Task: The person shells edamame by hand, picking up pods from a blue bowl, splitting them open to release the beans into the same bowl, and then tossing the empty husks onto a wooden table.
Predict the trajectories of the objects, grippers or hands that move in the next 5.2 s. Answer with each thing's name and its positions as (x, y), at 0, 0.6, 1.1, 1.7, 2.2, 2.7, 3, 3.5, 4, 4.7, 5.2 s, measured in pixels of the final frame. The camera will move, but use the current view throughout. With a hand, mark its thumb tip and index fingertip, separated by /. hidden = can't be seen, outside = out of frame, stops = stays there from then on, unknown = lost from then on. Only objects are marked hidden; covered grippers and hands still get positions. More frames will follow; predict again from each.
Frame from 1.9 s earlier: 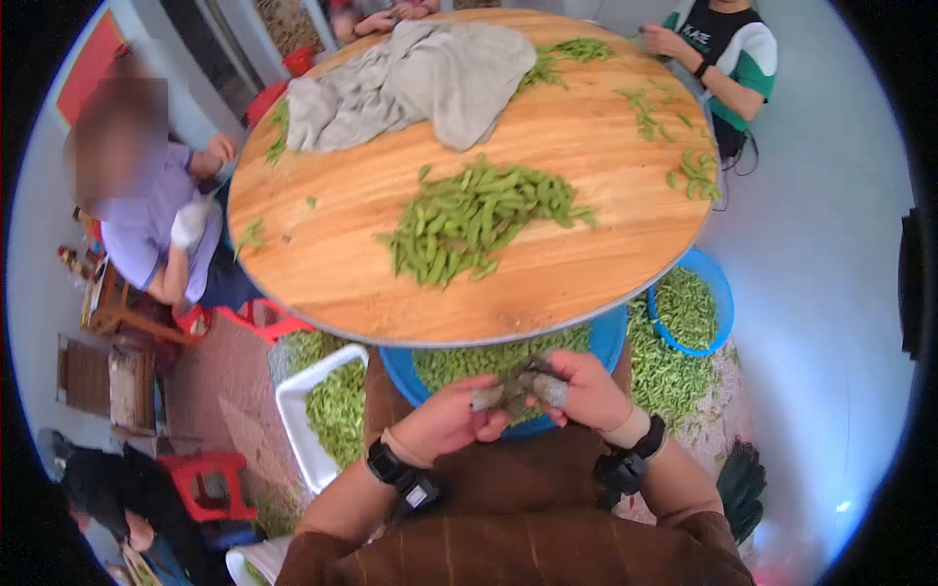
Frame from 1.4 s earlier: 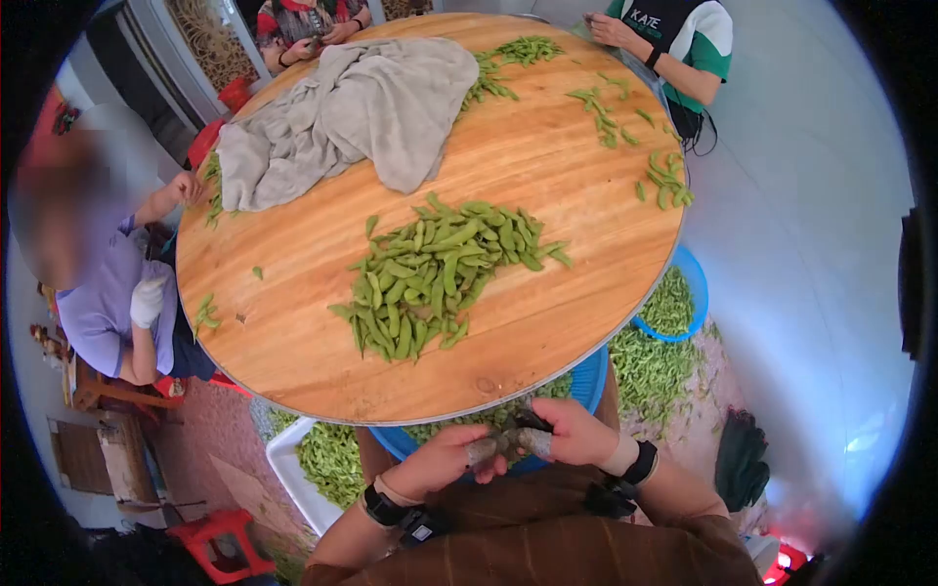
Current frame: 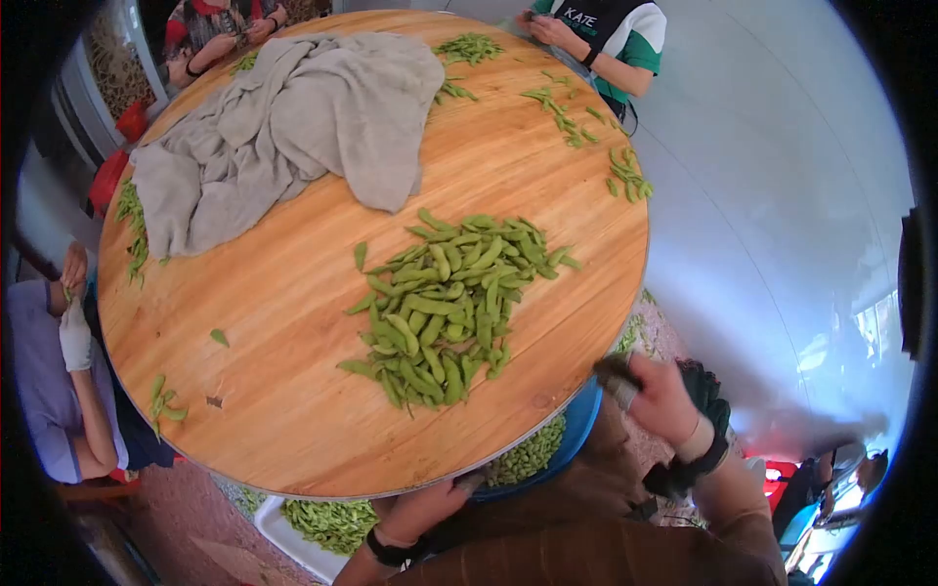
green edamame pod: (566, 261) (566, 261) (566, 261) (569, 272) (603, 404) (565, 443) (560, 441) (549, 439) (548, 440) (550, 457) (549, 463)
left hand: (482, 479)/(477, 449) (365, 537)/(357, 547) (374, 537)/(365, 546) (417, 522)/(405, 523) (593, 458)/(589, 441) (561, 457)/(566, 456) (554, 461)/(561, 458) (547, 463)/(543, 457) (538, 466)/(537, 453) (534, 450)/(545, 451) (540, 458)/(547, 469)
right hand: (607, 385)/(603, 368) (523, 270)/(510, 267) (591, 256)/(589, 248) (582, 275)/(588, 261) (618, 409)/(602, 392) (605, 430)/(580, 415) (596, 451)/(570, 433) (592, 445)/(558, 432) (588, 447)/(554, 433) (570, 452)/(560, 439) (575, 454)/(574, 438)

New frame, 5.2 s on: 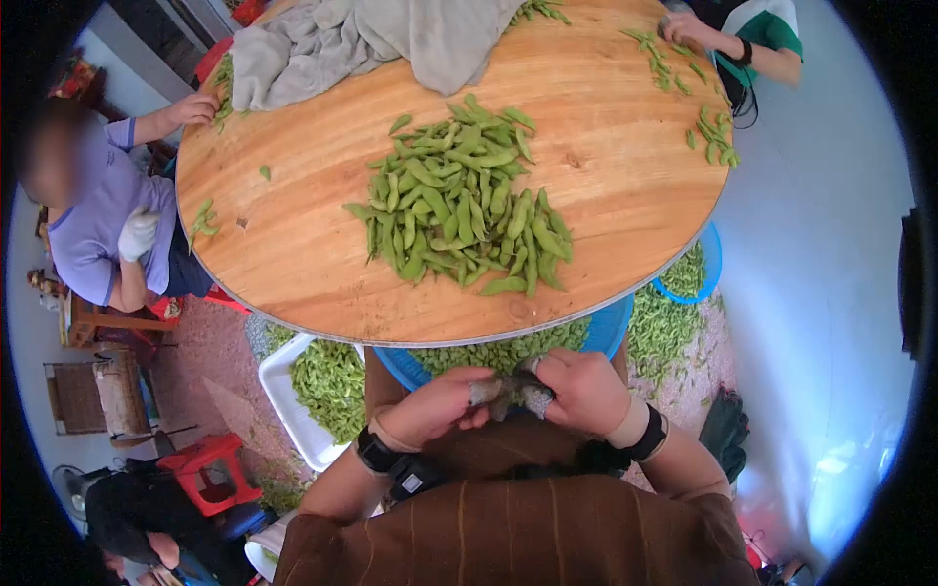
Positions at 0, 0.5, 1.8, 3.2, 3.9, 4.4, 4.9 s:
green edamame pod: (509, 393) (351, 386) hidden hidden hidden hidden hidden
green edamame pod: hidden (562, 255) (526, 339) (524, 388) (523, 355) (527, 353) (527, 363)
left hand: (500, 381)/(503, 397) (363, 391)/(350, 384) (507, 367)/(505, 356) (501, 407)/(518, 410) (483, 402)/(499, 383) (507, 378)/(525, 356) (516, 379)/(512, 357)
right hand: (539, 397)/(543, 377) (582, 279)/(582, 247) (563, 369)/(537, 333) (549, 389)/(547, 369) (547, 364)/(550, 329) (547, 380)/(549, 343) (561, 381)/(551, 368)

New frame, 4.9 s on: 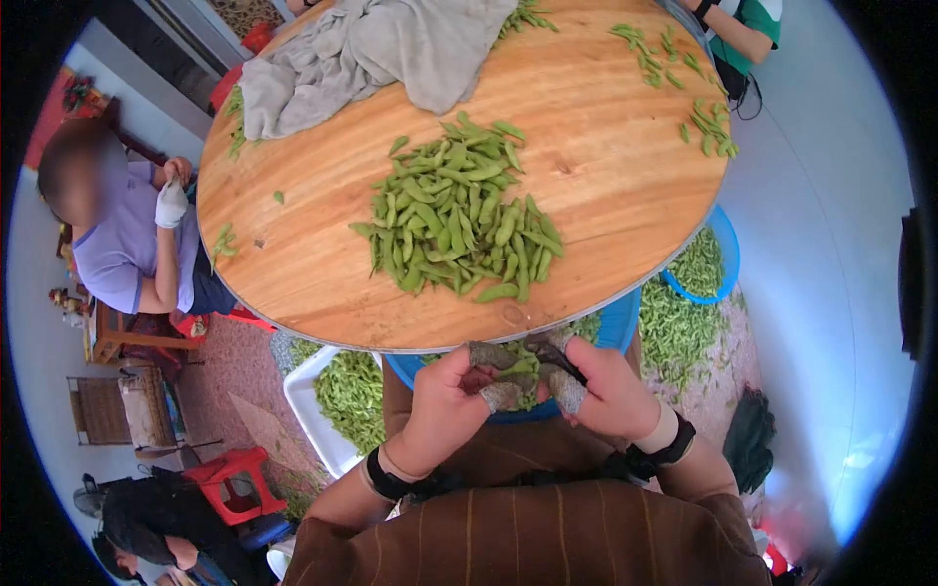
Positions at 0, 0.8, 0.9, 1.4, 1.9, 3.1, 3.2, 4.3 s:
green edamame pod: (520, 365) (517, 360) (518, 371) (517, 368) (526, 374) (576, 361) (576, 360) hidden
left hand: (510, 382)/(507, 360) (491, 374)/(504, 373) (507, 392)/(519, 394) (496, 394)/(493, 383) (517, 384)/(525, 395) (556, 359)/(564, 376) (558, 360)/(566, 377) (457, 393)/(447, 378)
right hand: (553, 381)/(543, 369) (544, 387)/(527, 364) (547, 395)/(527, 385) (546, 385)/(523, 378) (558, 375)/(546, 375) (586, 367)/(568, 358) (585, 370)/(574, 362) (599, 252)/(599, 224)

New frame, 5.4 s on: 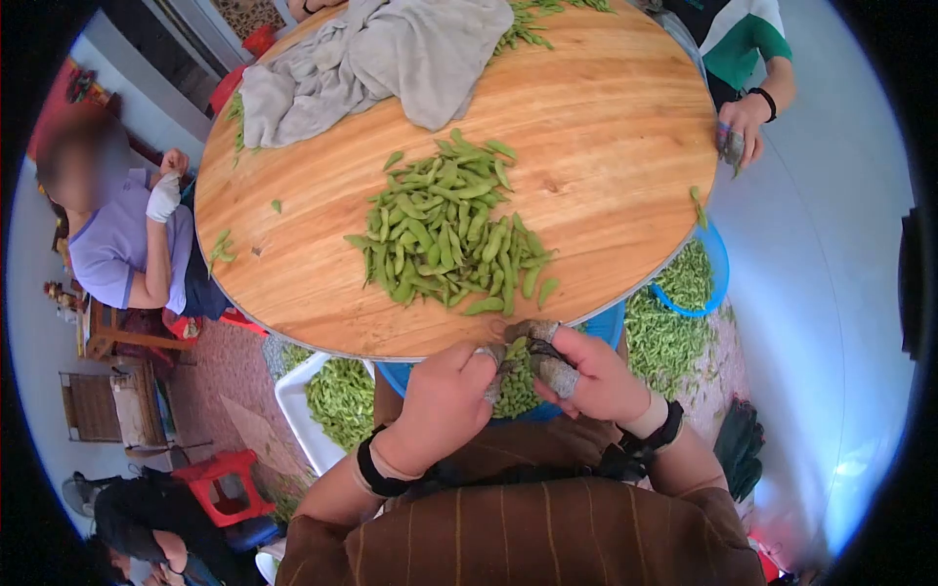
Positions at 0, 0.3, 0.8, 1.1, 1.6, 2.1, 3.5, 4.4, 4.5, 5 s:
green edamame pod: (516, 349) (520, 356) (511, 372) (503, 377) (412, 396) hidden hidden hidden hidden hidden
green edamame pod: (547, 290) (547, 290) (547, 290) (547, 290) (547, 290) (554, 304) (510, 369) (434, 393) hidden hidden
left hand: (484, 373)/(489, 360) (504, 393)/(506, 382) (499, 397)/(491, 396) (485, 387)/(493, 398) (415, 413)/(427, 401) (462, 409)/(471, 396) (496, 384)/(505, 376) (428, 401)/(432, 402) (391, 407)/(387, 398) (467, 392)/(480, 388)
right hand: (539, 373)/(518, 351) (545, 368)/(515, 358) (536, 388)/(511, 383) (536, 392)/(527, 380) (548, 370)/(557, 345) (565, 311)/(574, 293) (532, 396)/(516, 378) (511, 396)/(513, 377) (540, 339)/(546, 324) (559, 308)/(566, 289)

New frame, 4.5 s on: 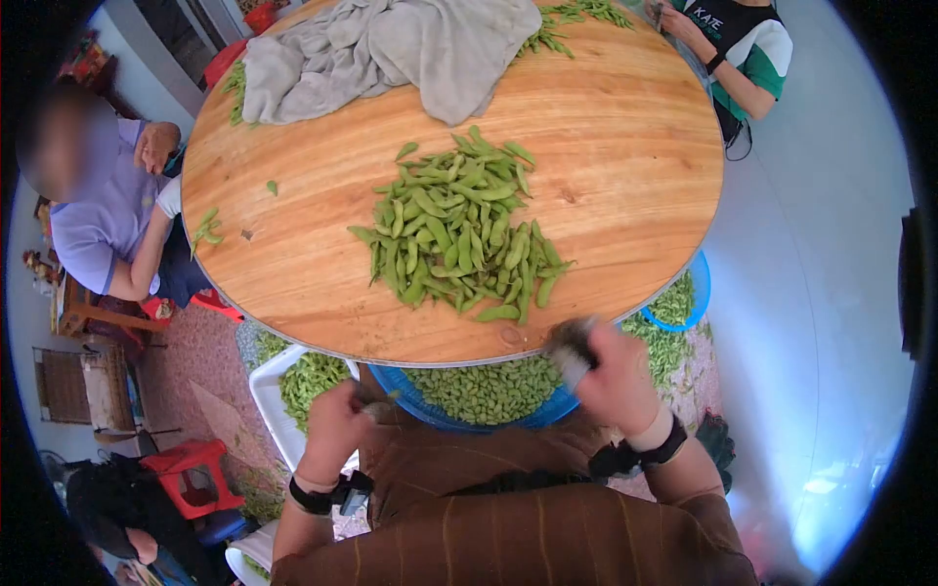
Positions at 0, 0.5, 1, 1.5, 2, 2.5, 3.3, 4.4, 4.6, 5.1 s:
green edamame pod: hidden (570, 316) (508, 364) (521, 375) (500, 396) (514, 402) hidden hidden hidden hidden
left hand: (387, 412)/(383, 402) (484, 403)/(495, 398) (498, 385)/(512, 380) (503, 388)/(510, 375) (487, 409)/(482, 398) (495, 405)/(503, 425) (489, 428)/(484, 418) (333, 412)/(333, 407) (411, 406)/(411, 398) (503, 391)/(500, 374)
right hand: (559, 351)/(567, 337) (582, 322)/(591, 304) (549, 393)/(547, 356) (545, 405)/(535, 393) (527, 407)/(508, 402) (545, 417)/(528, 413) (514, 410)/(523, 395) (558, 311)/(570, 295) (574, 317)/(582, 299) (589, 307)/(586, 286)

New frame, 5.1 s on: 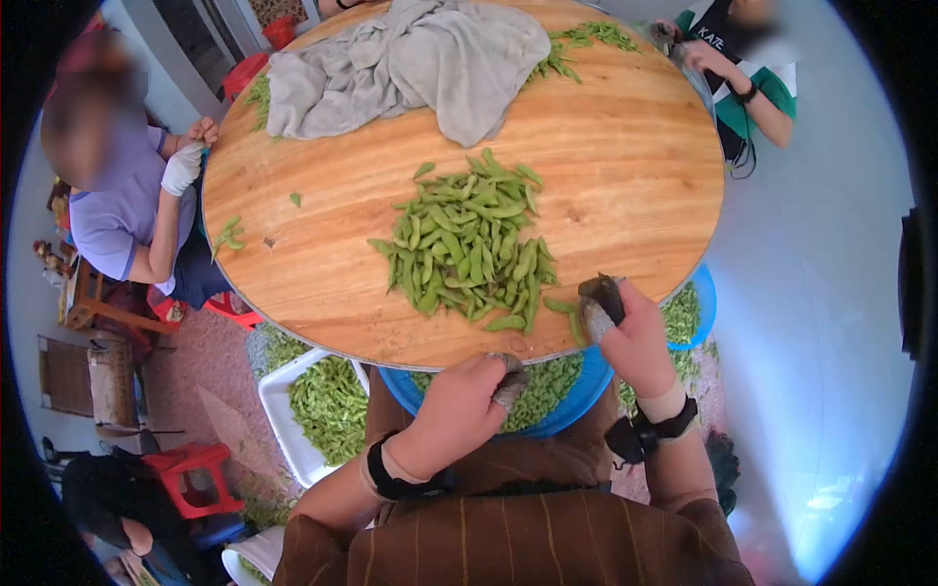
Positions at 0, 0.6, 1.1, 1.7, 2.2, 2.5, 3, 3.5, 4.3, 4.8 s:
green edamame pod: (558, 305) (581, 262) (543, 358) (532, 376) (520, 381) (520, 385) (513, 396) (517, 421) hidden hidden
green edamame pod: (576, 327) (576, 327) (576, 327) (576, 327) (576, 327) (576, 327) (576, 327) (576, 327) (584, 303) (639, 383)
green edamame pod: (504, 322) (504, 322) (504, 322) (504, 322) (504, 322) (504, 322) (504, 322) (504, 322) (508, 320) (520, 342)
left hand: (509, 394)/(507, 379) (520, 395)/(516, 382) (517, 376)/(531, 365) (499, 389)/(508, 383) (500, 398)/(496, 388) (510, 405)/(512, 412) (491, 421)/(497, 421) (515, 439)/(524, 442) (487, 356)/(488, 347) (511, 370)/(511, 355)
right hand: (591, 316)/(588, 298) (597, 293)/(602, 280) (560, 391)/(568, 351) (554, 402)/(540, 373) (542, 401)/(530, 401) (549, 419)/(539, 412) (550, 415)/(558, 396) (537, 424)/(529, 421) (606, 326)/(602, 302) (665, 386)/(652, 370)

